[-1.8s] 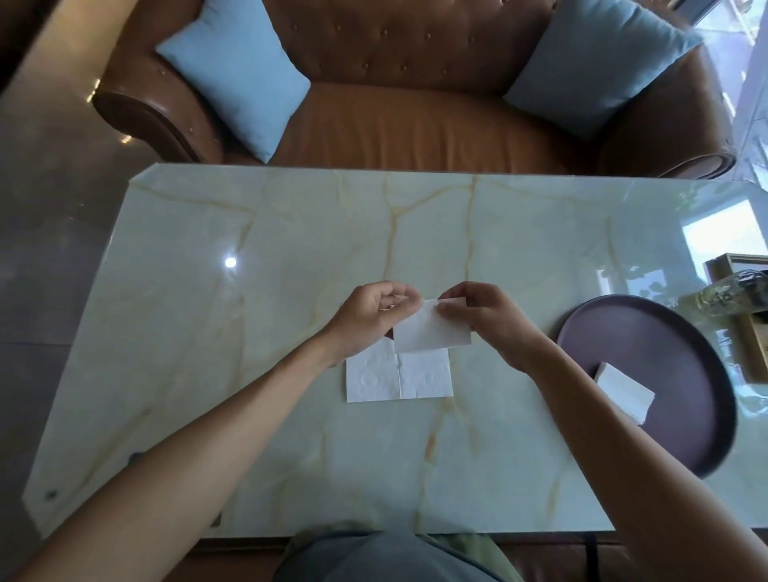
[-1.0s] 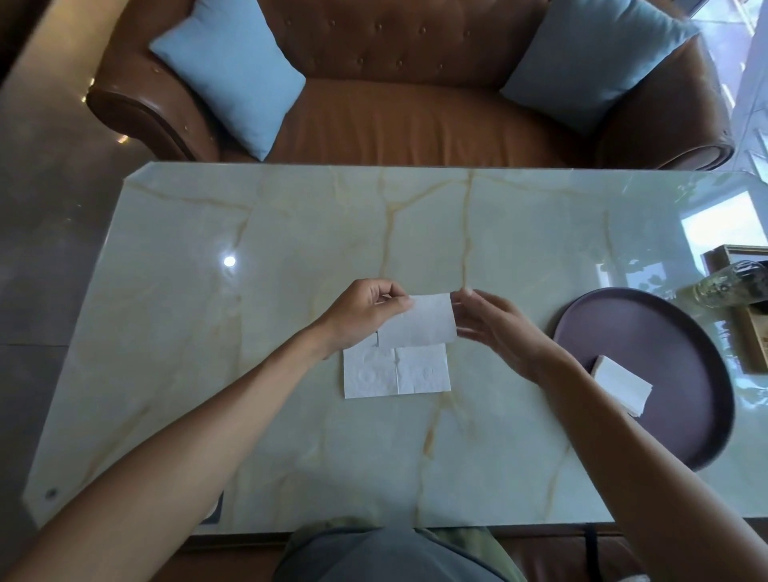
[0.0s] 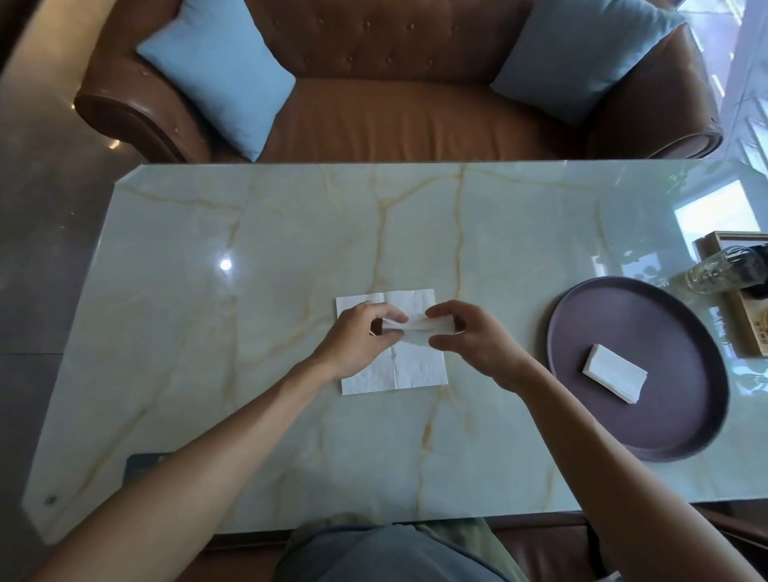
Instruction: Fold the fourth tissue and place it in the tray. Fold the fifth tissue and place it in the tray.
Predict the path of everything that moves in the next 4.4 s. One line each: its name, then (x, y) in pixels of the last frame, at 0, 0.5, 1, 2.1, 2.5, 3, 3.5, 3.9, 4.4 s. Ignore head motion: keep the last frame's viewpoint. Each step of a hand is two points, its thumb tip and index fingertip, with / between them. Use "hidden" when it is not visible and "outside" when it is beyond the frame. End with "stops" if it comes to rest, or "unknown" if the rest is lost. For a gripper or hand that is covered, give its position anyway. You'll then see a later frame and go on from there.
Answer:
white paper tissue: (419, 328) (447, 339) (520, 346) (622, 369) stops
left hand: (400, 332)/(406, 323) (430, 331)/(436, 337) (507, 317)/(512, 327) (597, 351)/(599, 349) (592, 353)/(585, 349) (536, 324)/(530, 319) (375, 328)/(353, 321) (365, 342)/(344, 343) (352, 348)/(330, 350)
right hand: (431, 344)/(427, 320) (459, 336)/(460, 341) (565, 339)/(570, 359) (642, 377)/(641, 396) (640, 383)/(641, 399) (633, 350)/(635, 356) (440, 332)/(454, 326) (408, 351)/(419, 350) (422, 340)/(433, 327)

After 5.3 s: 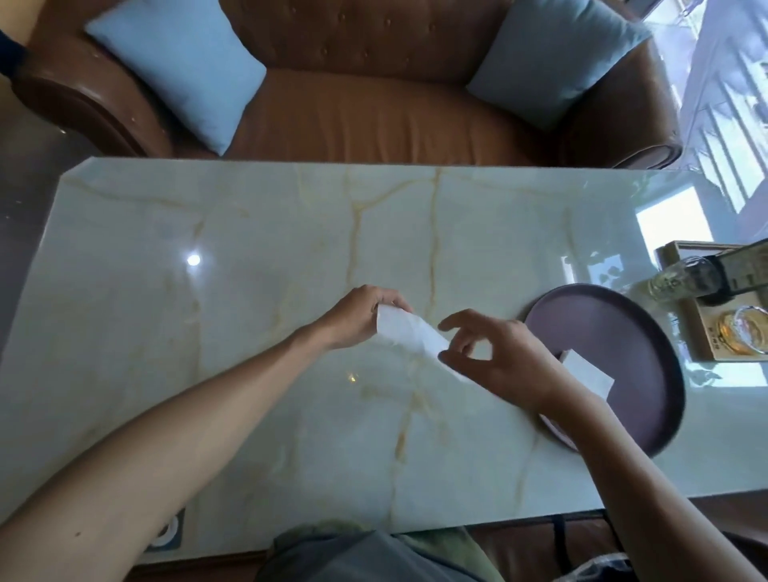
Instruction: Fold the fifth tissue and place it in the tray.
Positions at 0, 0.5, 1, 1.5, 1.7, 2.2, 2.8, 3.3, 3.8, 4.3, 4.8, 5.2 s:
white paper tissue: (416, 337) (381, 320) (415, 333) (417, 333) (402, 327) (432, 340) (466, 358) (459, 354) (450, 357) (458, 357) (491, 370) (556, 379)
left hand: (393, 318)/(409, 318) (378, 300)/(401, 292) (399, 302)/(387, 311) (380, 318)/(364, 328) (399, 324)/(380, 337) (431, 325)/(436, 334) (461, 356)/(459, 348) (449, 340)/(445, 350) (423, 340)/(421, 306) (436, 363)/(442, 352) (482, 356)/(478, 358) (551, 353)/(550, 359)
right hand: (444, 352)/(441, 334) (411, 303)/(406, 302) (407, 302)/(411, 306) (476, 323)/(479, 334) (472, 342)/(480, 348) (445, 357)/(451, 346) (477, 354)/(486, 361) (479, 359)/(471, 336) (475, 347)/(474, 332) (472, 373)/(467, 353) (498, 362)/(495, 370) (623, 380)/(617, 391)

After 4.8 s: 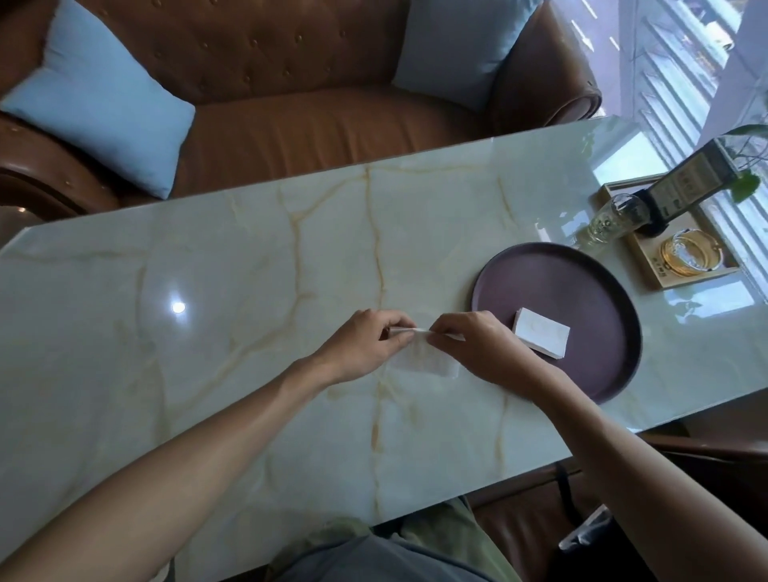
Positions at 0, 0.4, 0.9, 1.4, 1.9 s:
white paper tissue: (425, 341) (491, 336) (550, 332) (543, 333) (540, 334)
left hand: (414, 330)/(413, 333) (484, 313)/(484, 319) (532, 323)/(526, 319) (526, 323)/(522, 322) (520, 327)/(509, 321)
right hand: (431, 333)/(431, 340) (560, 323)/(557, 335) (573, 342)/(570, 350) (564, 338)/(563, 340) (560, 341)/(569, 342)

